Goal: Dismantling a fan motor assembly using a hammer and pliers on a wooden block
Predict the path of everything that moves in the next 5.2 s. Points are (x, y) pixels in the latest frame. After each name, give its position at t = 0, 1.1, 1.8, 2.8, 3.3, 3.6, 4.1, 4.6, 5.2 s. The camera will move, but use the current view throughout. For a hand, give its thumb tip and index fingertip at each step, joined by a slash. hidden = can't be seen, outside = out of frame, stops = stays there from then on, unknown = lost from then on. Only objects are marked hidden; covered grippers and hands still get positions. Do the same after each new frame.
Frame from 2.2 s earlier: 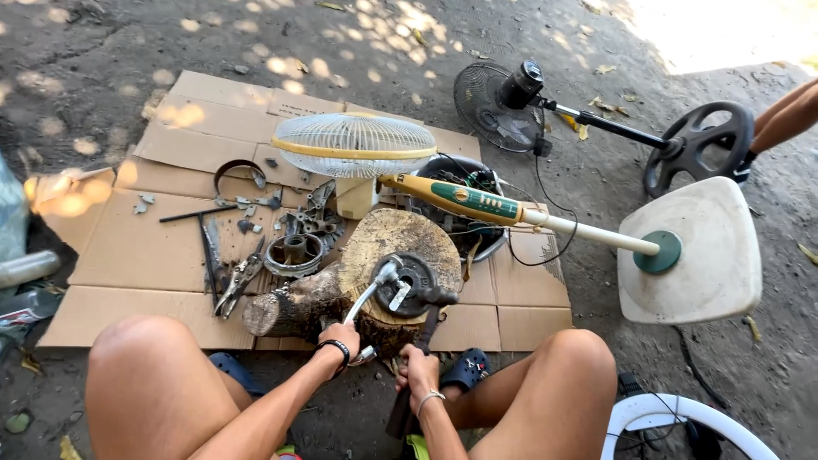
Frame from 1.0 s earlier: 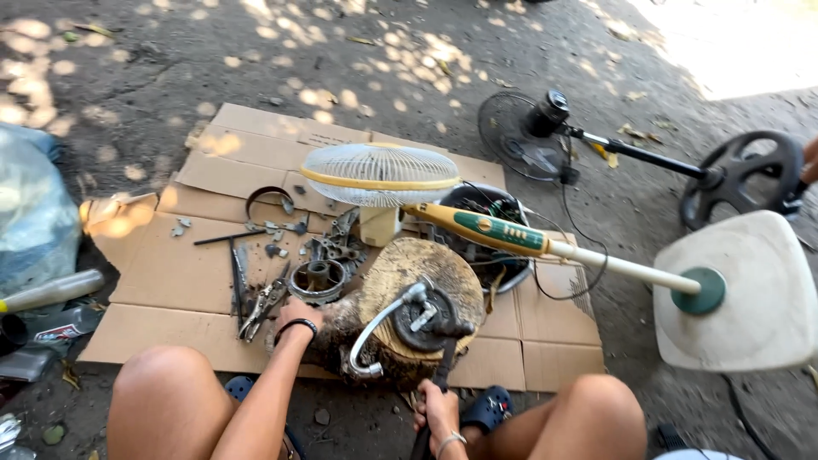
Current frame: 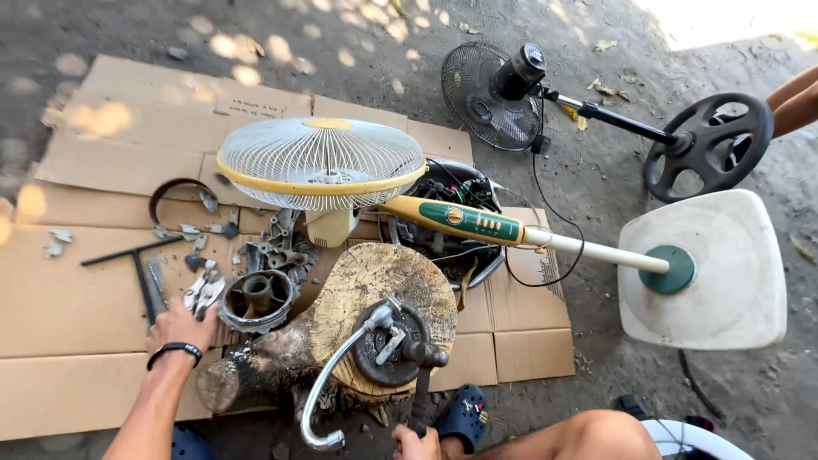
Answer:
ball-peen hammer: (421, 396) (431, 400) (441, 393) (466, 356) (453, 388) (456, 385) (475, 372) (453, 390) (481, 383)
locking pliers: (201, 296) (406, 347) (403, 343) (389, 351) (388, 351) (389, 352) (395, 354) (390, 351) (388, 351)
curved chrome faucet: (331, 364) (331, 364) (331, 364) (348, 417) (346, 412) (345, 409) hidden hidden hidden
left hand: (212, 304)/(182, 314) (389, 353)/(366, 335) (381, 353)/(365, 335) (373, 346)/(367, 340) (369, 350)/(363, 349) (376, 361)/(364, 345) (372, 346)/(365, 348) stops
right hand: (400, 432)/(400, 438) (416, 427)/(412, 439) (421, 422)/(422, 437) (448, 390)/(444, 379) (443, 410)/(442, 403) (443, 407)/(443, 402) (458, 404)/(452, 398) (444, 413)/(437, 420) (450, 396)/(446, 403)

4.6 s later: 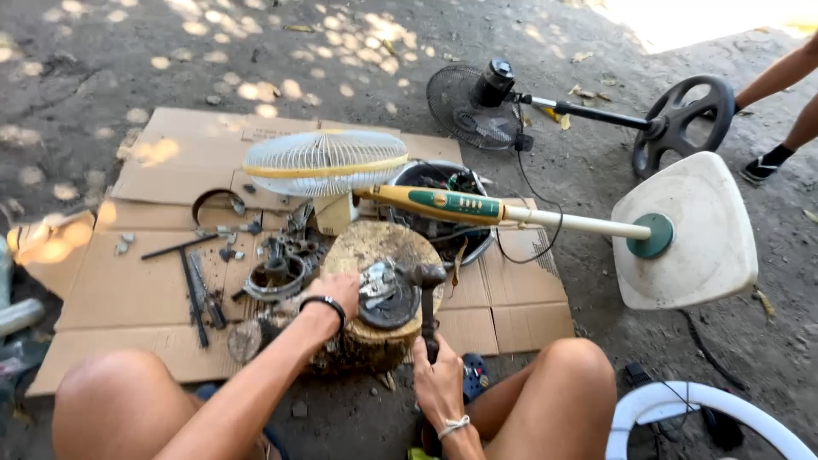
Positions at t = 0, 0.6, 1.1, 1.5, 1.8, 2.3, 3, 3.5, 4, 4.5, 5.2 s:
ball-peen hammer: (428, 322) (454, 305) (416, 312) (437, 311) (401, 331) (456, 317) (462, 306) (429, 315) (442, 296) (410, 316) (425, 331)
left hand: (347, 291)/(341, 290) (349, 289)/(343, 287) (345, 289)/(343, 286) (345, 295)/(341, 289) (345, 290)/(339, 285) (352, 290)/(339, 276) (357, 282)/(354, 271) (355, 289)/(344, 281) (341, 280)/(339, 278) (347, 276)/(342, 276) (337, 277)/(340, 272)
right hand: (419, 341)/(412, 349) (425, 316)/(421, 324) (404, 335)/(405, 341) (408, 321)/(408, 334) (397, 354)/(397, 358) (438, 337)/(435, 350) (441, 331)/(435, 346) (419, 329)/(416, 345) (421, 319)/(422, 330) (402, 335)/(402, 352) (414, 340)/(412, 358)

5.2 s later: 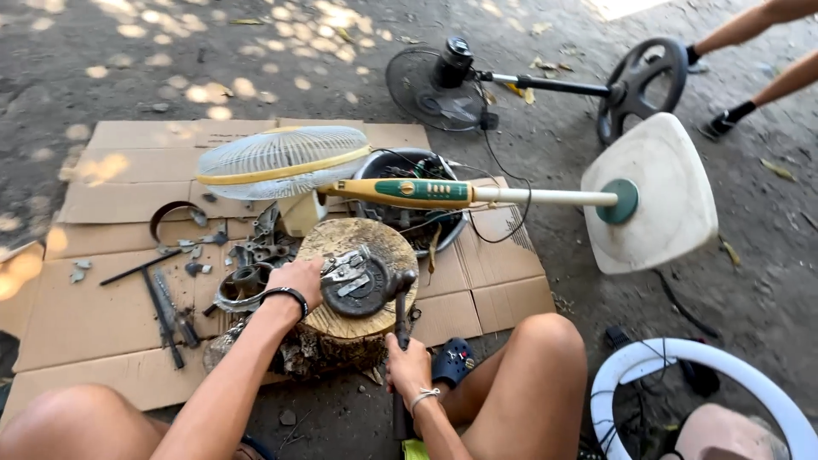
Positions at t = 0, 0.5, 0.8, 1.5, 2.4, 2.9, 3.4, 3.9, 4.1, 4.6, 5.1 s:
ball-peen hammer: (401, 326) (399, 332) (398, 330) (396, 329) (395, 297) (398, 308) (384, 314) (396, 300) (420, 280) (380, 318) (418, 282)
left hand: (306, 281)/(309, 276) (316, 289)/(313, 276) (313, 295)/(313, 277) (313, 295)/(312, 279) (322, 277)/(316, 283) (317, 280)/(313, 282) (318, 279)/(313, 283) (318, 276)/(314, 280) (316, 281)/(310, 286) stops
right hand: (391, 337)/(391, 355) (388, 338)/(388, 354) (388, 338)/(387, 355) (387, 340)/(386, 356) (376, 308)/(379, 325) (386, 328)/(386, 338) (379, 334)/(378, 348) (383, 327)/(385, 343) (386, 309)/(385, 317) (373, 343)/(378, 338) (388, 299)/(389, 319)

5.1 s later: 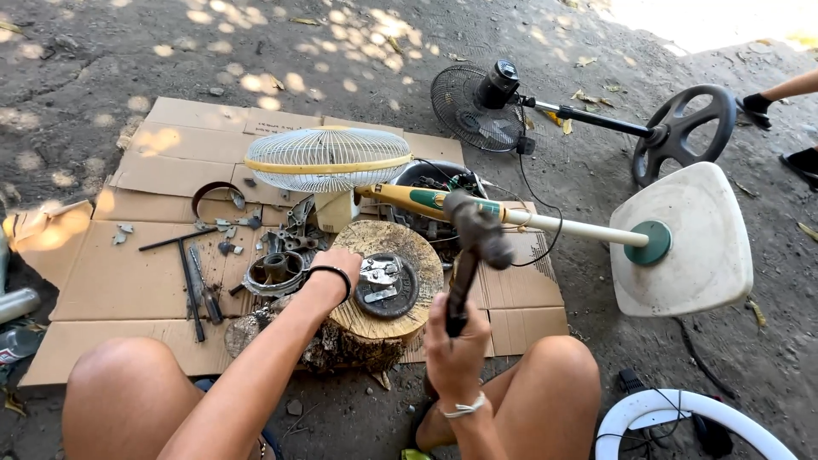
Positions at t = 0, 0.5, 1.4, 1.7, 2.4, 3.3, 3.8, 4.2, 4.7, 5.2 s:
ball-peen hammer: (460, 287) (416, 322) (410, 327) (410, 327) (409, 326) (453, 292) (434, 319) (457, 299) (427, 309) (452, 286)
locking pliers: (372, 271) (371, 273) (372, 273) (381, 268) (390, 267) (388, 267) (392, 270) (387, 269) (382, 266) (378, 268)
left hand: (346, 276)/(342, 276) (346, 274)/(343, 276) (343, 286)/(343, 278) (353, 281)/(350, 275) (367, 271)/(358, 276) (365, 269)/(354, 275) (372, 273)/(362, 278) (363, 273)/(357, 277) (358, 271)/(351, 274) (352, 275)/(348, 279)
right hand: (429, 300)/(427, 320) (405, 344)/(405, 361) (401, 333)/(401, 355) (401, 335)/(400, 355) (400, 335)/(401, 357) (432, 308)/(429, 320) (418, 332)/(419, 355) (435, 317)/(434, 324) (416, 333)/(413, 343) (426, 313)/(427, 321)

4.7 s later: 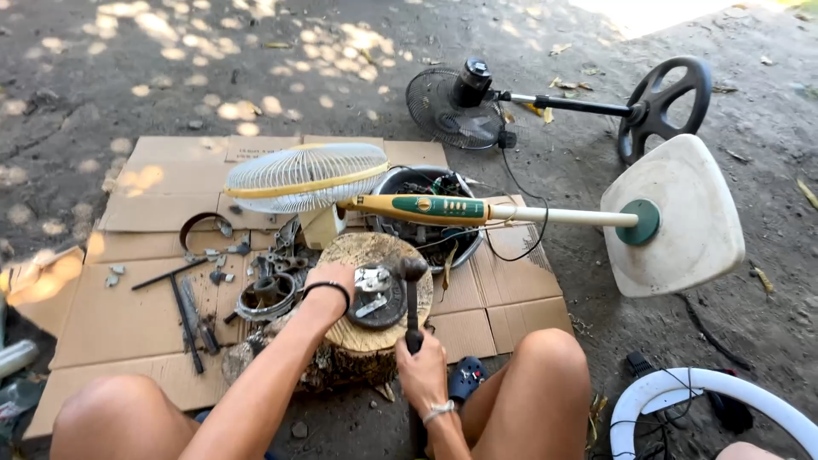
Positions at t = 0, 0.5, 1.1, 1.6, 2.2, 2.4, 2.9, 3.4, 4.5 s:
ball-peen hammer: (413, 317) (382, 299) (396, 333) (374, 292) (405, 342) (403, 345) (409, 340) (421, 338) (402, 321)
locking pliers: (367, 279) (363, 281) (365, 282) (363, 284) (357, 292) (349, 300) (357, 288) (367, 279) (368, 285)
left hand: (343, 286)/(337, 290) (338, 291)/(334, 296) (345, 291)/(334, 298) (339, 293)/(333, 298) (332, 303)/(326, 305) (318, 320)/(319, 311) (339, 310)/(330, 294) (341, 300)/(340, 288) (348, 295)/(338, 302)
right hand: (404, 342)/(402, 353) (403, 321)/(406, 329) (403, 355)/(404, 367) (409, 305)/(410, 319) (406, 355)/(405, 366) (401, 358)/(401, 369) (394, 359)/(394, 368) (397, 355)/(398, 365) (400, 348)/(398, 349)

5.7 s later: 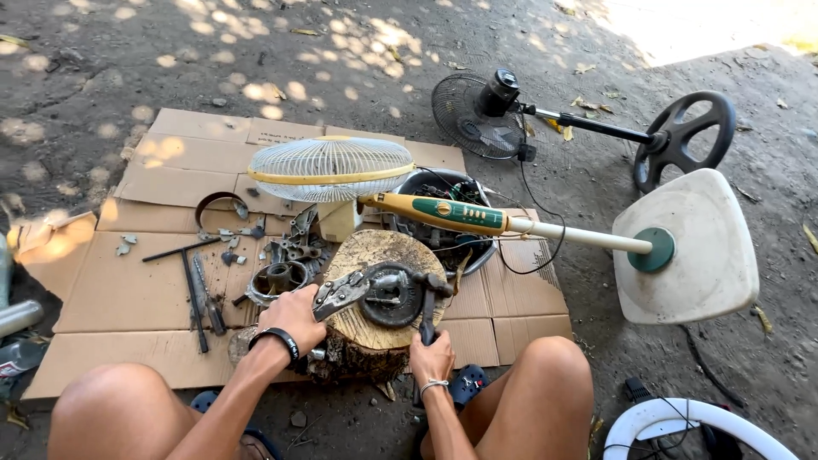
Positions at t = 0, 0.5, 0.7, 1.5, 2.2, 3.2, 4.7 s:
ball-peen hammer: (428, 322) (428, 303) (427, 296) (427, 296) (427, 296) (429, 346) (418, 309)
locking pliers: (336, 296) (338, 295) (342, 295) (341, 292) (341, 296) (344, 290) (350, 262)
curved chrome faucet: (316, 350) (320, 352) (320, 352) (321, 354) (369, 286) (361, 291) (353, 292)
left hand: (310, 322)/(313, 312) (330, 319)/(321, 311) (332, 319)/(321, 310) (329, 317)/(320, 307) (315, 323)/(315, 311) (344, 318)/(333, 306) (347, 281)/(344, 260)
right hand: (421, 338)/(425, 340) (413, 324)/(437, 304) (390, 319)/(393, 309) (395, 313)/(401, 301) (443, 296)/(459, 295) (416, 352)/(413, 364) (406, 350)/(406, 351)

